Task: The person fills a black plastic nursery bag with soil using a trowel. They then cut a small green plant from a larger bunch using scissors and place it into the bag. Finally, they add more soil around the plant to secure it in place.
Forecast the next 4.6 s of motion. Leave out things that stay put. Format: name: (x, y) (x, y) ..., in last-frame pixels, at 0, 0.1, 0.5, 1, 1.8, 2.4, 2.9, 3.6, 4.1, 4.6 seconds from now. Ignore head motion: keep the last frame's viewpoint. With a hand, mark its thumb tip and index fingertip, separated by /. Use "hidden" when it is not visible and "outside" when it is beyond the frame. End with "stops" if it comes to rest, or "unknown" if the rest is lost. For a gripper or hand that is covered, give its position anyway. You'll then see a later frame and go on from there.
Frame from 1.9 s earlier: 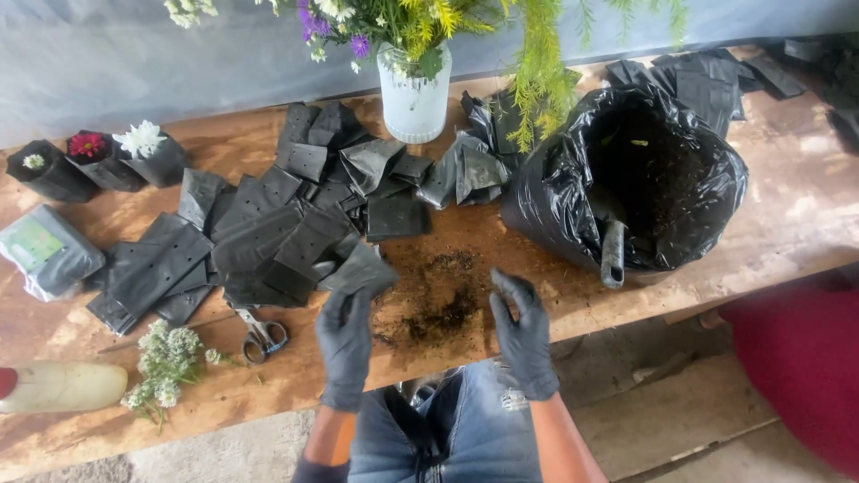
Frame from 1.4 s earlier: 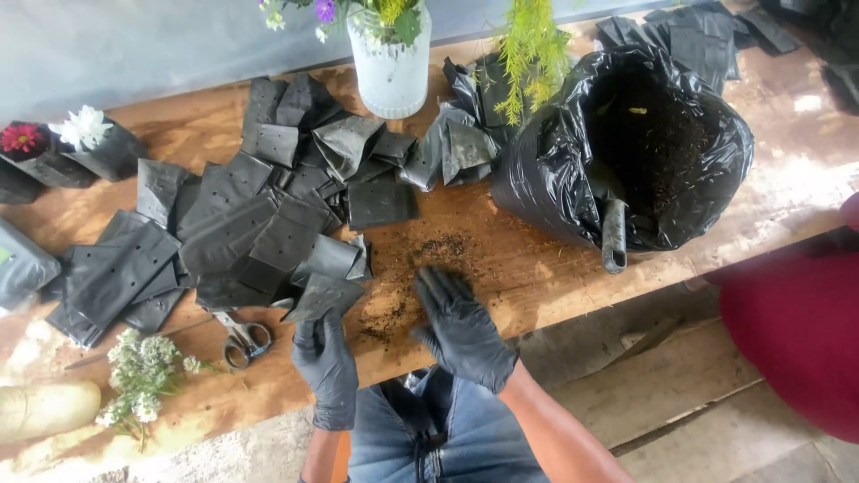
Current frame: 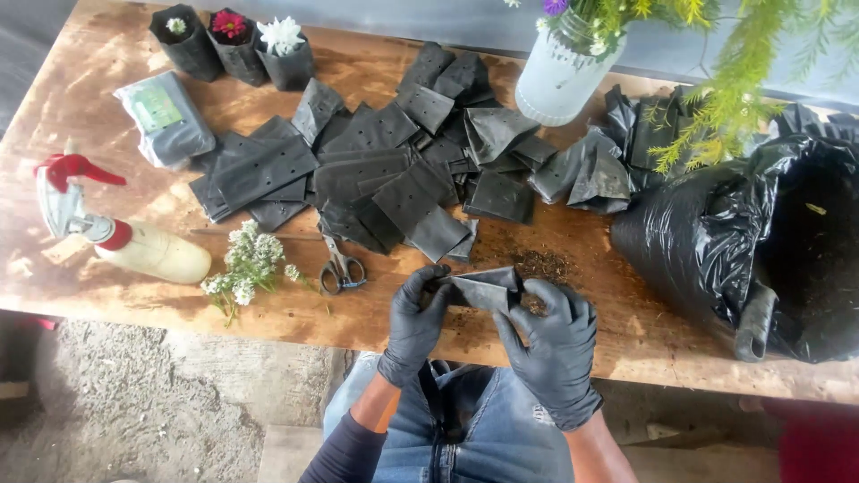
black plastic nursery bag: (483, 288) (478, 294) (478, 314) (464, 325) (459, 329) (460, 311) (442, 294) (505, 280) (504, 276) (529, 283)
metal garden trowel: (760, 306) (760, 306) (760, 306) (760, 306) (760, 306) (760, 306) (760, 306) outside (844, 273) (804, 273)
left hand: (448, 286)/(446, 272) (441, 283)/(440, 270) (441, 286)/(457, 279) (436, 288)/(459, 274) (443, 279)/(458, 267) (432, 270)/(450, 270) (399, 267)/(429, 260) (470, 261)/(503, 255) (469, 261)/(504, 255) (487, 265)/(522, 265)
right hand: (496, 311)/(507, 309) (493, 318)/(502, 313) (473, 353)/(473, 311) (463, 344)/(454, 307) (448, 333)/(448, 303) (453, 324)/(445, 317) (690, 379)/(659, 363) outside outside (814, 287)/(843, 329)

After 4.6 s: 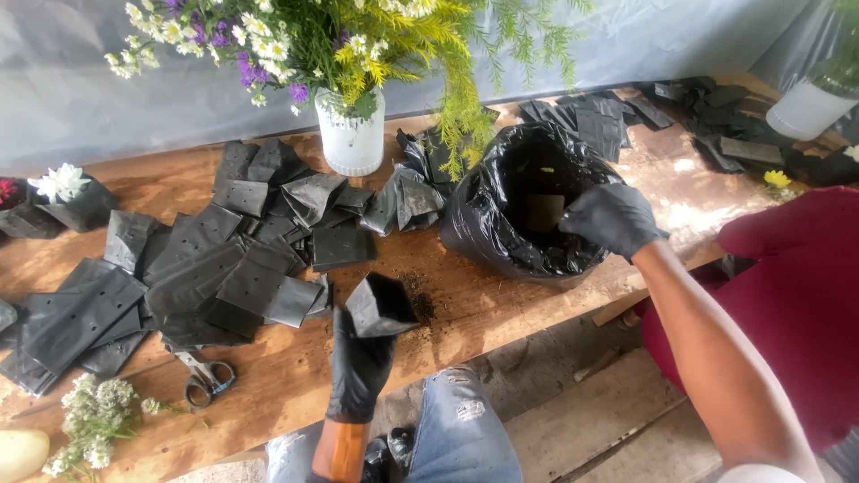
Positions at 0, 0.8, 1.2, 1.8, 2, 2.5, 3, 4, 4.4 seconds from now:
black plastic nursery bag: (380, 306) (405, 293) (400, 298) (406, 311) (394, 309) (396, 306) (398, 304) (395, 317) (418, 321)
metal garden trowel: (550, 215) (579, 205) (494, 276) (428, 298) (463, 260) (554, 208) (561, 209) (460, 309) (448, 311)
left hand: (337, 307)/(369, 294) (363, 299)/(396, 285) (357, 307)/(391, 287) (361, 305)/(393, 297) (353, 320)/(394, 298) (359, 312)/(391, 295) (362, 311)/(392, 294) (359, 310)/(390, 304) (384, 318)/(414, 312)
right hand: (556, 222)/(579, 241) (609, 228)/(602, 217) (533, 295)/(518, 281) (460, 298)/(466, 310) (492, 257)/(525, 249) (573, 216)/(586, 237) (574, 223)/(580, 218) (486, 322)/(485, 299) (480, 297)/(490, 312)

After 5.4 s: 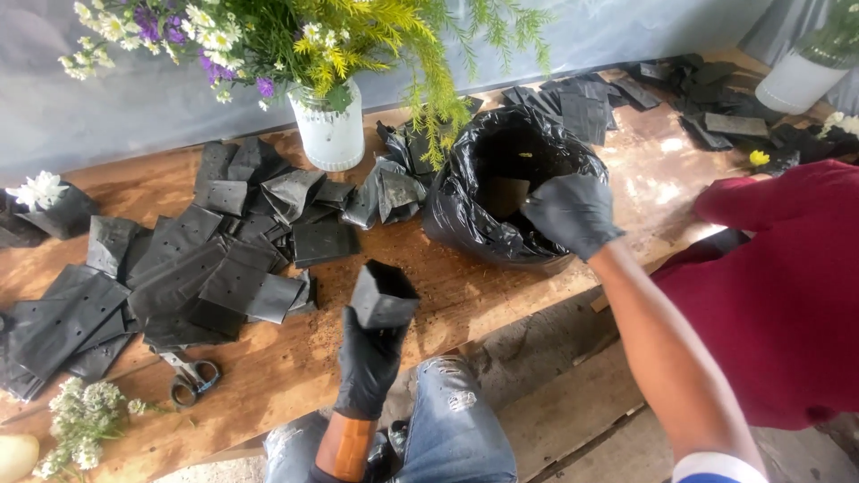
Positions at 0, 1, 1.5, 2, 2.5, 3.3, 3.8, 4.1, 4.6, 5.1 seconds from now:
black plastic nursery bag: (384, 295) (384, 297) (401, 307) (391, 300) (388, 294) (407, 277) (407, 291) (402, 300) (399, 300) (398, 286)
metal garden trowel: (510, 197) (457, 278) (429, 296) (552, 195) (506, 198) (542, 206) (452, 268) (429, 284) (426, 279) (507, 204)
left hand: (345, 307)/(376, 293) (347, 296)/(378, 288) (372, 302)/(410, 291) (355, 306)/(388, 291) (355, 297)/(384, 282) (373, 277)/(406, 267) (376, 288)/(406, 279) (374, 295)/(404, 285) (370, 297)/(402, 283) (364, 289)/(396, 272)
right hand: (524, 196)/(550, 223) (513, 257)/(514, 250) (451, 246)/(450, 253) (568, 211)/(567, 198) (520, 197)/(537, 221) (576, 229)/(566, 204) (496, 259)/(496, 264) (467, 265)/(477, 281) (466, 280)/(472, 282) (514, 206)/(541, 232)

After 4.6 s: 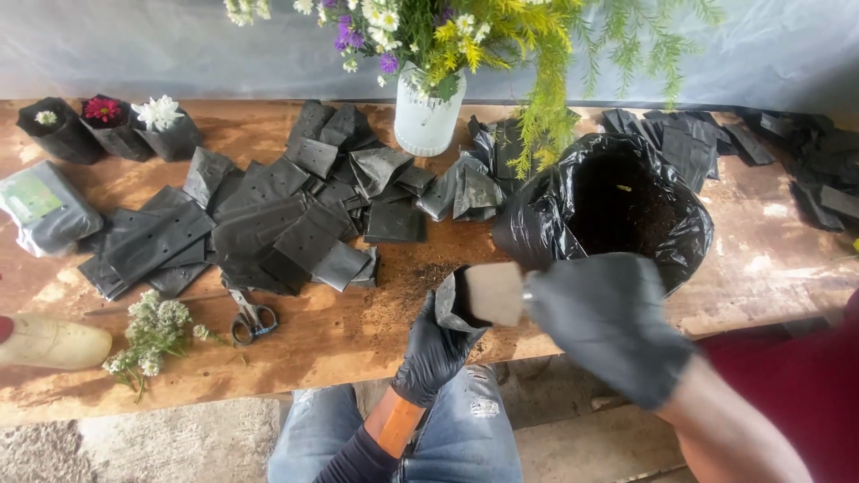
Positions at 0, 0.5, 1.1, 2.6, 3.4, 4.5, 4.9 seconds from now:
black plastic nursery bag: (458, 301) (460, 287) (467, 281) (420, 288) (396, 300) (296, 355) (253, 378)
metal garden trowel: (502, 294) (598, 236) (651, 233) (455, 279) (597, 261) stops
left hand: (431, 290)/(465, 285) (428, 281)/(462, 272) (436, 277)/(468, 270) (394, 283)/(422, 272) (368, 294)/(391, 278) (257, 347)/(292, 334) (209, 384)/(247, 352)
right hand: (547, 307)/(553, 311) (606, 241)/(630, 275) (672, 270)/(671, 244) (502, 262)/(503, 256) (536, 281)/(531, 265) (320, 288)/(311, 277) (255, 314)/(264, 310)

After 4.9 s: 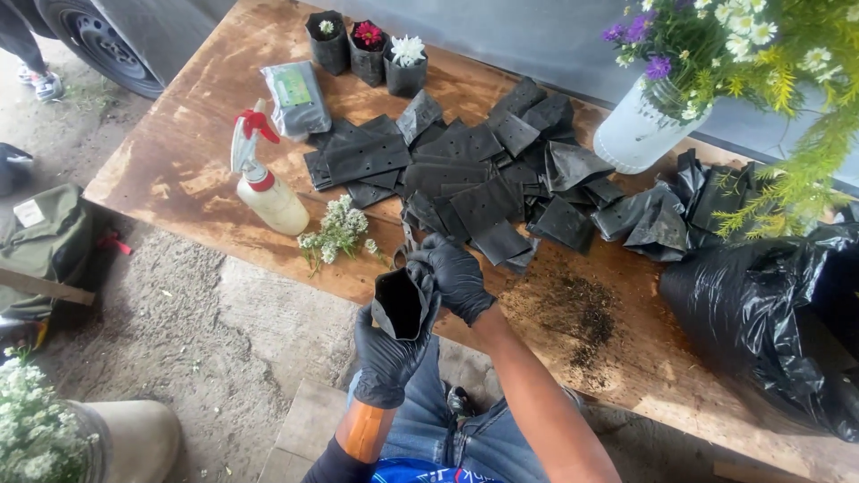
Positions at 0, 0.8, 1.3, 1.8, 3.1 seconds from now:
black plastic nursery bag: (401, 303) (417, 296) (423, 292) (431, 284) (490, 289)
scissors: (408, 248) (456, 274) (489, 287) (480, 275) (534, 280)
left hand: (372, 291)/(403, 279) (394, 289)/(416, 282) (403, 282)/(422, 278) (419, 270)/(439, 268) (474, 269)/(473, 275)
right hand: (413, 250)/(418, 250) (464, 298)/(465, 266) (478, 321)/(486, 292) (457, 298)/(468, 273) (522, 298)/(529, 280)

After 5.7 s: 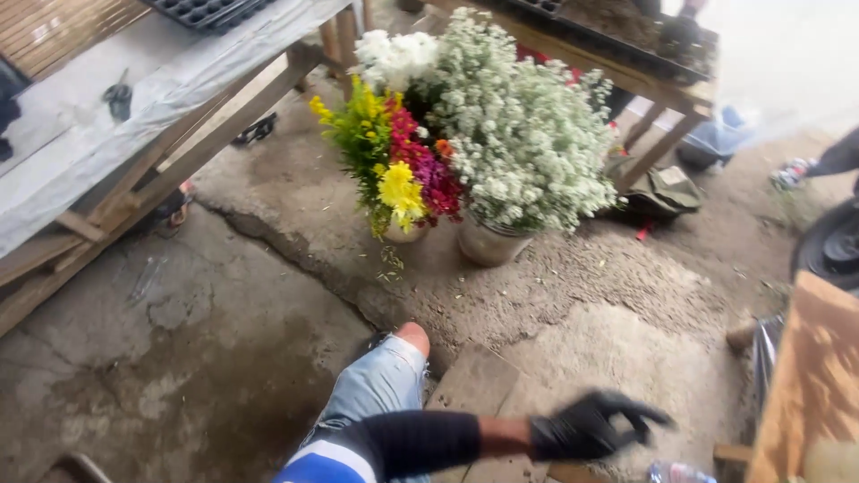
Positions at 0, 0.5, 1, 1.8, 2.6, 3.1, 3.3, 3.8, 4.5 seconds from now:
scissors: hidden (470, 225) (412, 152) (392, 125) (399, 101) (391, 103) (385, 106) (386, 120) (365, 156)
bunch of green stems with small yellow flowers: (354, 134) (354, 134) (357, 116) stops
left hand: (639, 434)/(662, 421) (385, 182)/(377, 168) (393, 126)/(373, 114) (366, 117)/(362, 123) (378, 128)/(382, 130) (374, 127)/(370, 125) (378, 127)/(366, 138) (367, 126)/(355, 133) (362, 123)/(344, 125)

